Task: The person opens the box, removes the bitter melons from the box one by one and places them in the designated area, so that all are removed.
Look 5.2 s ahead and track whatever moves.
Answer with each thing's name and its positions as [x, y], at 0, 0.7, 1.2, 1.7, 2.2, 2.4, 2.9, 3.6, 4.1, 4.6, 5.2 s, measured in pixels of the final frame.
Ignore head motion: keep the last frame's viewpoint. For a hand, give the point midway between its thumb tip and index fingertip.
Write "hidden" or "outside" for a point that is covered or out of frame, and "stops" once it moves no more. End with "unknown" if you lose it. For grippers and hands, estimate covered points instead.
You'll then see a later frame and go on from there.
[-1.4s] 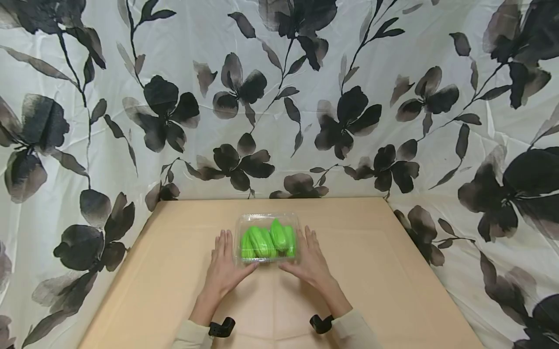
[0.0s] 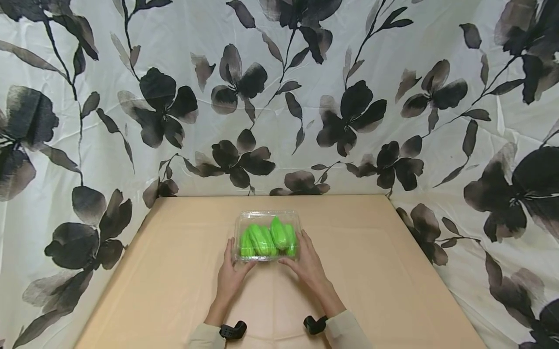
clear plastic clamshell box: [268, 238] [268, 238] [269, 237] [268, 237] [268, 237] [268, 237] [269, 236] [268, 231] [267, 228] stops
right hand: [286, 246] [289, 244] [294, 244] [296, 244] [297, 242] [298, 239] [304, 220] [300, 207] [297, 211] stops

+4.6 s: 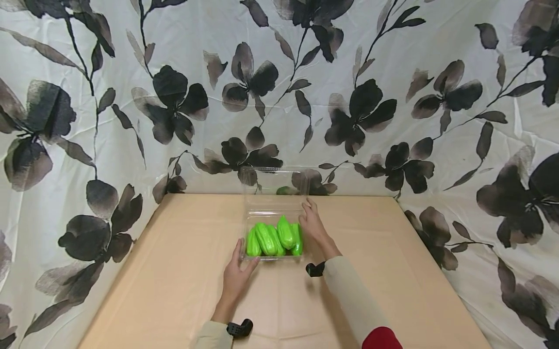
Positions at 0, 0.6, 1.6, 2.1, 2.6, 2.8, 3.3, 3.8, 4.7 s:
right hand: [300, 209] [301, 208] [298, 211] [295, 214] [288, 223] [288, 226] [285, 232] [285, 234] [287, 236]

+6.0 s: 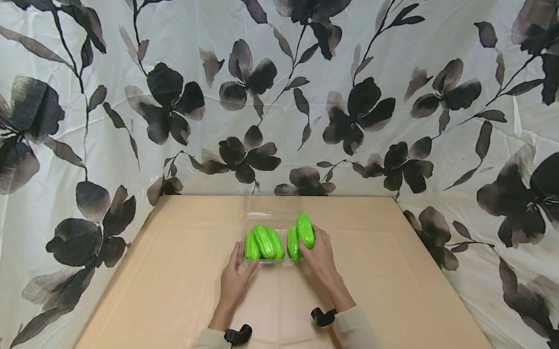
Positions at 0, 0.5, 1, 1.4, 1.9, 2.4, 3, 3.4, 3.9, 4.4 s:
green bitter melon: [306, 230] [318, 230] [321, 233] [320, 236] [316, 239] stops
right hand: [305, 234] [319, 234] [322, 237] [321, 240] [317, 243] [317, 244] [319, 241] [320, 237] [315, 233] [305, 232]

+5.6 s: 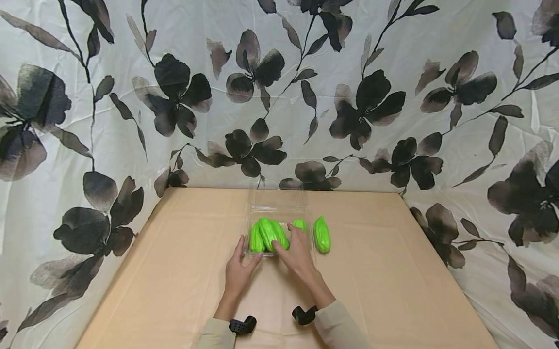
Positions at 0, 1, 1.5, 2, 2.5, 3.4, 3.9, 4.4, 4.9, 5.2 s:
green bitter melon: [268, 234] [268, 233] [269, 234] [274, 230] [285, 228] [312, 223] [326, 223] [335, 224] [339, 228] [339, 230]
right hand: [280, 234] [270, 240] [270, 239] [275, 235] [286, 234] [314, 229] [328, 230] [336, 231] [340, 234] [340, 236]

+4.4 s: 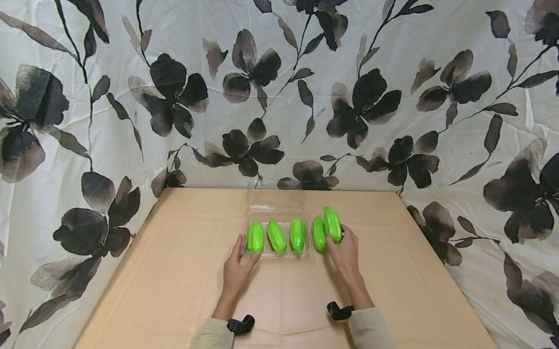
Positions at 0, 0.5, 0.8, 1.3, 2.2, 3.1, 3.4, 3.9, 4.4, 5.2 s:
right hand: [334, 231] [337, 234] [338, 235] [338, 238] [339, 239] [341, 234] [339, 231] [335, 227] [327, 225] [306, 223]

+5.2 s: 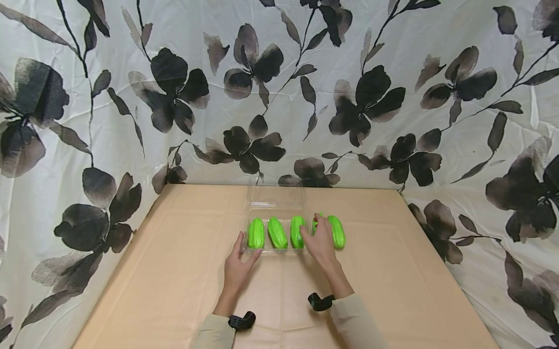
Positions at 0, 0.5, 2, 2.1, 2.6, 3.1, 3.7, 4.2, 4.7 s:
green bitter melon: [298, 232] [298, 232] [293, 230] [291, 230] [290, 228] [294, 225] [307, 225] [322, 226] [336, 227]
right hand: [308, 221] [299, 225] [292, 237] [293, 237] [292, 235] [296, 231] [309, 230] [324, 231] [339, 233]

